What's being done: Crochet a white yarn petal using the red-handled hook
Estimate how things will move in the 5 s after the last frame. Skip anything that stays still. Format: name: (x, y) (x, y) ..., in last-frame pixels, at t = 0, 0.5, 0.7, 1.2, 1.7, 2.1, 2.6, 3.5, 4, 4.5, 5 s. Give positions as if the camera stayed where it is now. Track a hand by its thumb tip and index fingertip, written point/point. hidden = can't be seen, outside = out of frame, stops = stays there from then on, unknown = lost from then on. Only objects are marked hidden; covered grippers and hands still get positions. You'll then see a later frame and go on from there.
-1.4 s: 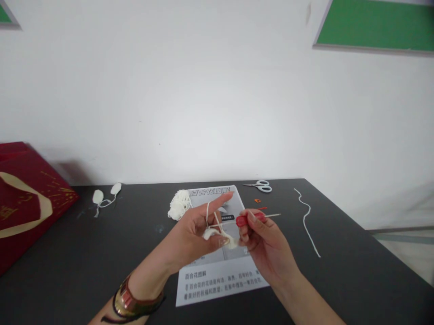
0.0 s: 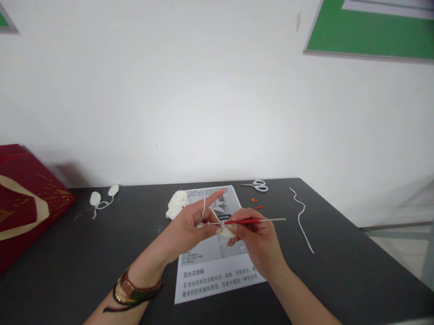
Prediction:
red-handled crochet hook: (245, 221) (245, 224) (238, 223) (245, 215) (253, 227) (254, 233) (254, 219) (243, 225) (255, 229) (263, 231) (277, 252)
white crocheted yarn petal: (227, 231) (223, 232) (220, 231) (217, 227) (218, 222) (221, 218) (219, 218) (210, 242) (209, 256) (208, 257) (210, 250)
left hand: (223, 228)/(223, 191) (221, 230)/(222, 190) (218, 232)/(221, 188) (214, 228)/(213, 182) (218, 221)/(206, 175) (221, 214)/(204, 175) (220, 217)/(203, 174) (201, 238)/(218, 187) (204, 249)/(228, 198) (202, 248)/(227, 199) (205, 245)/(226, 198)
right hand: (230, 225)/(234, 221) (231, 227)/(232, 224) (232, 222)/(229, 221) (250, 209)/(243, 211) (249, 227)/(243, 223) (248, 233)/(243, 226) (254, 216)/(247, 214) (250, 217)/(240, 222) (263, 220)/(253, 230) (271, 224)/(258, 233) (278, 259)/(260, 255)

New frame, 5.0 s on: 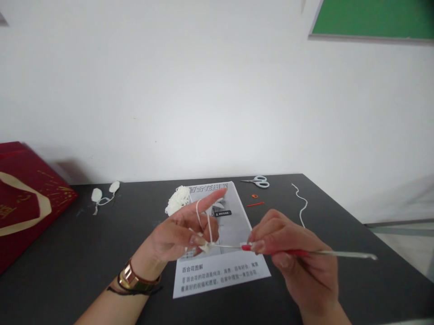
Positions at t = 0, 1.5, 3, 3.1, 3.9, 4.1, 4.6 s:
red-handled crochet hook: (275, 250) (222, 254) (246, 209) (238, 208) (238, 231) (225, 229) (248, 225)
white crocheted yarn petal: (205, 246) (200, 222) (202, 235) (204, 228) (210, 208) (206, 210) (197, 227)
left hand: (201, 241)/(224, 194) (198, 219)/(196, 168) (199, 236)/(211, 188) (203, 229)/(209, 182) (209, 207)/(200, 174) (202, 210)/(203, 175) (188, 226)/(214, 186)
right hand: (276, 257)/(257, 253) (226, 267)/(214, 267) (250, 193)/(244, 203) (242, 195)/(236, 202) (238, 235)/(228, 224) (235, 244)/(222, 237) (250, 227)/(243, 222)

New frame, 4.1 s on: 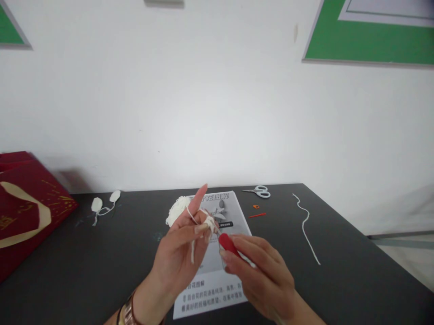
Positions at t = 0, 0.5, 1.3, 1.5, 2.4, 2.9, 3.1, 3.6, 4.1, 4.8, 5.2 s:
red-handled crochet hook: (229, 246) (252, 241) (264, 246) (263, 241) (253, 233) (247, 251) (250, 239) (260, 241) (254, 236) stops
white crocheted yarn petal: (210, 225) (202, 243) (196, 256) (200, 264) (215, 229) (209, 235) (205, 244) (195, 256) (195, 267) (201, 258) (197, 262)
left hand: (206, 225)/(206, 189) (193, 243)/(218, 200) (186, 257)/(225, 220) (192, 264)/(222, 230) (219, 235)/(221, 204) (202, 236)/(218, 199) (195, 247)/(221, 210) (185, 255)/(218, 225) (183, 264)/(214, 244) (197, 256)/(216, 243) (201, 261)/(219, 239)
right hand: (239, 261)/(227, 254) (254, 243)/(247, 238) (267, 249)/(257, 248) (266, 236)/(259, 239) (250, 232)/(245, 226) (244, 254)/(237, 246) (252, 239)/(246, 235) (265, 242)/(255, 240) (259, 230)/(252, 234) stops

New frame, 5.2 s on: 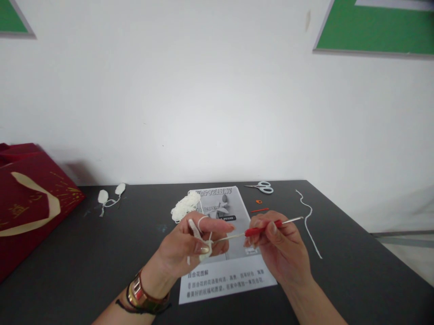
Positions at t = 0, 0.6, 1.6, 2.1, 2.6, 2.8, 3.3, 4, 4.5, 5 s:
red-handled crochet hook: (263, 227) (265, 231) (263, 231) (256, 228) (245, 224) (244, 224) (246, 223) (243, 236) (248, 228) (251, 217)
white crocheted yarn petal: (205, 250) (203, 246) (201, 242) (205, 241) (211, 230) (212, 228) (220, 228) (225, 265) (230, 251) (226, 225)
left hand: (209, 249)/(227, 229) (206, 238)/(226, 220) (205, 233)/(226, 212) (208, 229)/(226, 207) (212, 223)/(222, 197) (214, 225)/(221, 196) (220, 227)/(225, 212) (211, 266)/(214, 261) (207, 224)/(218, 237) (228, 221)/(228, 194)
right hand: (268, 223)/(261, 227) (269, 227)/(263, 228) (268, 229)/(260, 228) (261, 223)/(254, 223) (251, 219)/(244, 218) (251, 220)/(244, 217) (251, 218)/(244, 216) (242, 220)/(239, 231) (251, 216)/(247, 222) (257, 210)/(249, 211)

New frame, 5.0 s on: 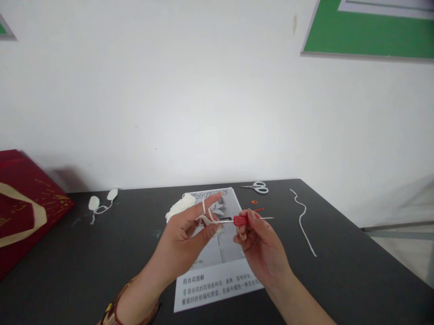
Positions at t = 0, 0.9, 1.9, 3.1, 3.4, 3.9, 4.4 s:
red-handled crochet hook: (243, 219) (250, 220) (260, 221) (244, 218) (243, 218) (241, 227) (253, 219)
white crocheted yarn petal: (218, 229) (222, 234) (218, 233) (221, 231) (223, 230) (222, 227) (231, 225)
left hand: (220, 225)/(220, 197) (220, 223)/(218, 198) (219, 223)/(202, 183) (224, 222)/(185, 180) (223, 221)/(183, 180) (225, 220)/(187, 188) (179, 194)/(183, 195)
right hand: (249, 212)/(242, 214) (256, 212)/(250, 215) (263, 213)/(258, 215) (250, 211)/(242, 212) (250, 212)/(243, 212) (229, 226)/(231, 218) (240, 222)/(242, 216)

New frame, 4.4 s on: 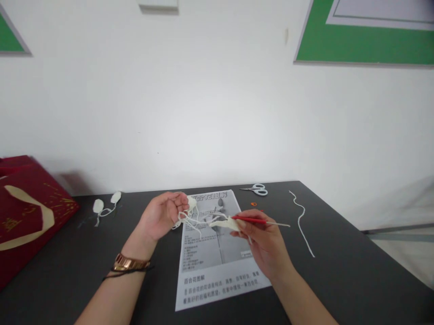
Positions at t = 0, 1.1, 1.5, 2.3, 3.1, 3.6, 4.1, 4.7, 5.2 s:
red-handled crochet hook: (250, 219) (239, 204) (235, 213) (240, 217) (233, 206) (233, 204) (226, 226) (237, 204) (247, 205)
white crocheted yarn petal: (229, 225) (219, 212) (217, 222) (218, 206) (218, 216) (217, 215) (214, 212) (219, 222) (219, 226)
left hand: (180, 197)/(184, 197) (184, 195)/(190, 196) (202, 198)/(202, 203) (217, 205)/(197, 178) (208, 208)/(184, 185) (210, 209)/(189, 185) (208, 209)/(199, 191) (214, 215)/(200, 192) (215, 217)/(199, 194)
right hand: (238, 222)/(240, 217) (226, 208)/(225, 208) (221, 217)/(222, 217) (227, 213)/(227, 207) (233, 203)/(229, 199) (231, 204)/(231, 201) (224, 225)/(216, 219) (241, 197)/(236, 200) (247, 200)/(242, 205)

